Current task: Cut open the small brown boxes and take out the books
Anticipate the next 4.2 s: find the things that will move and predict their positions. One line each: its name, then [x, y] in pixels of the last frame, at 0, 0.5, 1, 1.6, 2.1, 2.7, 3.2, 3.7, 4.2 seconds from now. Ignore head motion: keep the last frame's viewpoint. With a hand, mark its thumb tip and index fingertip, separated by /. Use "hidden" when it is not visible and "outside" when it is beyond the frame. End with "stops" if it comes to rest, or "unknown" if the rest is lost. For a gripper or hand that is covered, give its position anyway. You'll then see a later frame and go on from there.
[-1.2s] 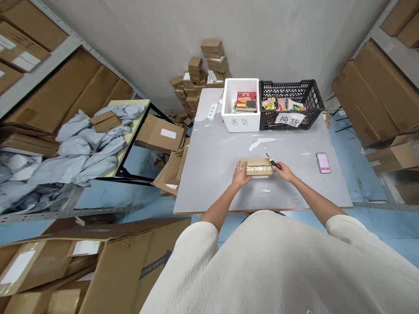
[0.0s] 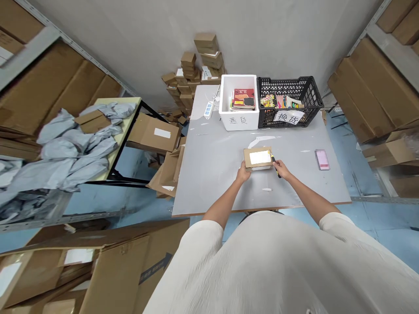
small brown cardboard box: [258, 159] [262, 165] [263, 166] [263, 157] [262, 161] [262, 163] stops
black and yellow utility knife: [274, 161] [281, 157] [281, 154] [276, 157] [279, 156] [262, 161] stops
left hand: [251, 172]/[246, 160] [250, 163]/[245, 160] [251, 160]/[245, 161] [251, 165]/[250, 156] [251, 167]/[250, 160] [252, 167]/[250, 159] [252, 167]/[251, 158] [252, 167]/[251, 158] [250, 168]/[254, 157]
right hand: [272, 162]/[274, 164] [278, 157]/[280, 159] [278, 155]/[280, 156] [273, 155]/[275, 157] [277, 157]/[278, 157] [263, 162]/[262, 164] stops

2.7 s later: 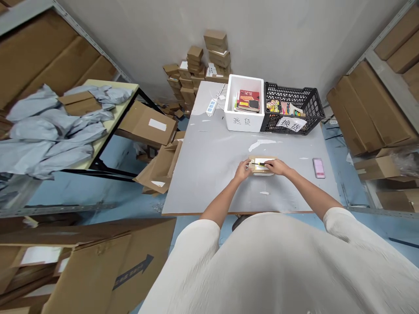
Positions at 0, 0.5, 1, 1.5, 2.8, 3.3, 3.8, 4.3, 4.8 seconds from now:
black and yellow utility knife: [264, 164] [262, 162] [262, 161] [264, 162] [290, 168] [290, 170] [281, 171] [281, 174] [283, 177]
left hand: [252, 169]/[251, 161] [252, 170]/[252, 161] [252, 170]/[252, 161] [250, 170]/[255, 159] [251, 170]/[256, 160] [266, 176]/[269, 169] [261, 177]/[264, 171] stops
right hand: [264, 166]/[263, 167] [263, 163]/[262, 164] [263, 163]/[262, 164] [265, 163]/[265, 165] [290, 169]/[292, 174] [291, 171]/[289, 172] [284, 170]/[283, 176] [282, 174]/[284, 179] [282, 175]/[285, 180]

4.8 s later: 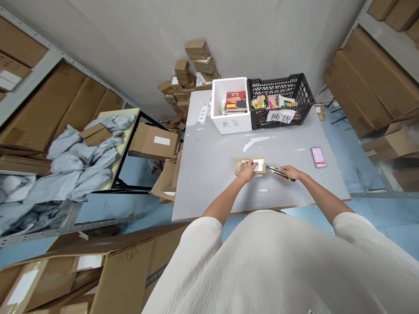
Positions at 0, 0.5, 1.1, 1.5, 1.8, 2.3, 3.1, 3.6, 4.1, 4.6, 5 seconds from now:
black and yellow utility knife: [278, 172] [277, 167] [275, 166] [283, 158] [275, 159] [260, 160] [269, 156] [270, 165] [275, 163] [271, 165] [275, 168]
left hand: [255, 174]/[257, 167] [254, 166]/[257, 157] [254, 165]/[258, 157] [254, 166]/[258, 157] [255, 167]/[256, 158] [248, 173]/[249, 170] [257, 180]/[258, 162] [254, 176]/[258, 167] stops
right hand: [276, 171]/[280, 176] [278, 169]/[276, 168] [277, 169]/[275, 165] [284, 162]/[283, 157] [276, 162]/[275, 159] [260, 164]/[260, 161] [268, 158]/[270, 159] [266, 164]/[268, 167] [277, 166]/[276, 166] [274, 166]/[272, 166] [277, 170]/[278, 172]

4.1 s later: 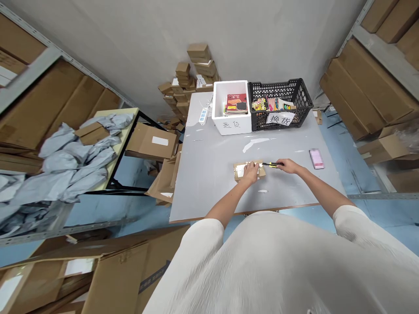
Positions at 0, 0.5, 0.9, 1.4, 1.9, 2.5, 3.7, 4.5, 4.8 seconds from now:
black and yellow utility knife: [274, 164] [271, 166] [274, 169] [275, 169] [273, 168] [274, 169] [276, 167] [281, 168] [283, 166]
right hand: [276, 167]/[275, 167] [274, 166]/[272, 167] [276, 171]/[278, 172] [277, 171]/[273, 169] [276, 172]/[272, 166] [277, 173]/[273, 167] [279, 171]/[274, 165] [284, 173]/[280, 166] [285, 173]/[284, 167]

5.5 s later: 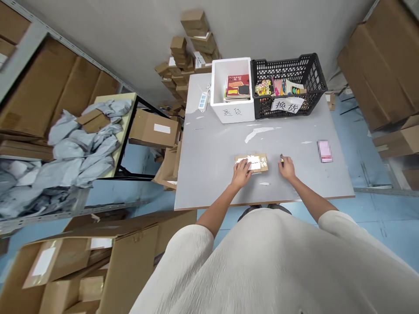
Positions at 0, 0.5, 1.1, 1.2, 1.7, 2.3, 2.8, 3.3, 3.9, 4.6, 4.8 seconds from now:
black and yellow utility knife: [282, 161] [240, 186] stops
book in white translucent wrapping: hidden hidden [254, 165] [254, 165] [254, 165] [254, 165] [254, 165] [254, 165] [248, 167] [259, 142] [280, 130]
left hand: [251, 170]/[252, 163] [245, 169]/[245, 165] [244, 179]/[243, 168] [244, 179]/[244, 169] [242, 178]/[245, 166] [243, 178]/[249, 168] [238, 175]/[240, 162] [240, 177]/[243, 154] [241, 177]/[242, 156] [241, 176]/[242, 164] [240, 176]/[237, 171]
right hand: [280, 163]/[279, 158] [264, 158]/[260, 157] [265, 160]/[261, 155] [265, 158]/[262, 155] [264, 151]/[263, 151] [262, 161]/[263, 148] [273, 161]/[271, 149] [261, 163]/[258, 160] [253, 165]/[252, 164] [271, 139]/[272, 140] [296, 133]/[295, 134]

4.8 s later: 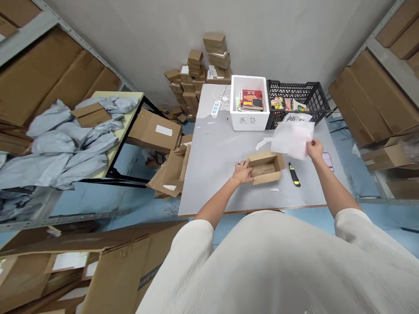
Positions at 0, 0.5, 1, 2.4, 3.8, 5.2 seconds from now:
small brown cardboard box: [265, 167] [260, 166] [259, 166] [229, 148] stops
book in white translucent wrapping: [293, 140] [284, 162] [280, 167] [279, 165] [276, 166] [268, 169]
left hand: [254, 180]/[250, 175] [252, 179]/[247, 176] [252, 180]/[247, 178] [223, 157]/[220, 148] [278, 176]/[272, 169] [264, 182]/[263, 175]
right hand: [308, 142]/[306, 143] [288, 161]/[287, 161] [285, 169]/[284, 164] [250, 153]/[249, 154] [281, 169]/[280, 166] [269, 175]/[271, 174]

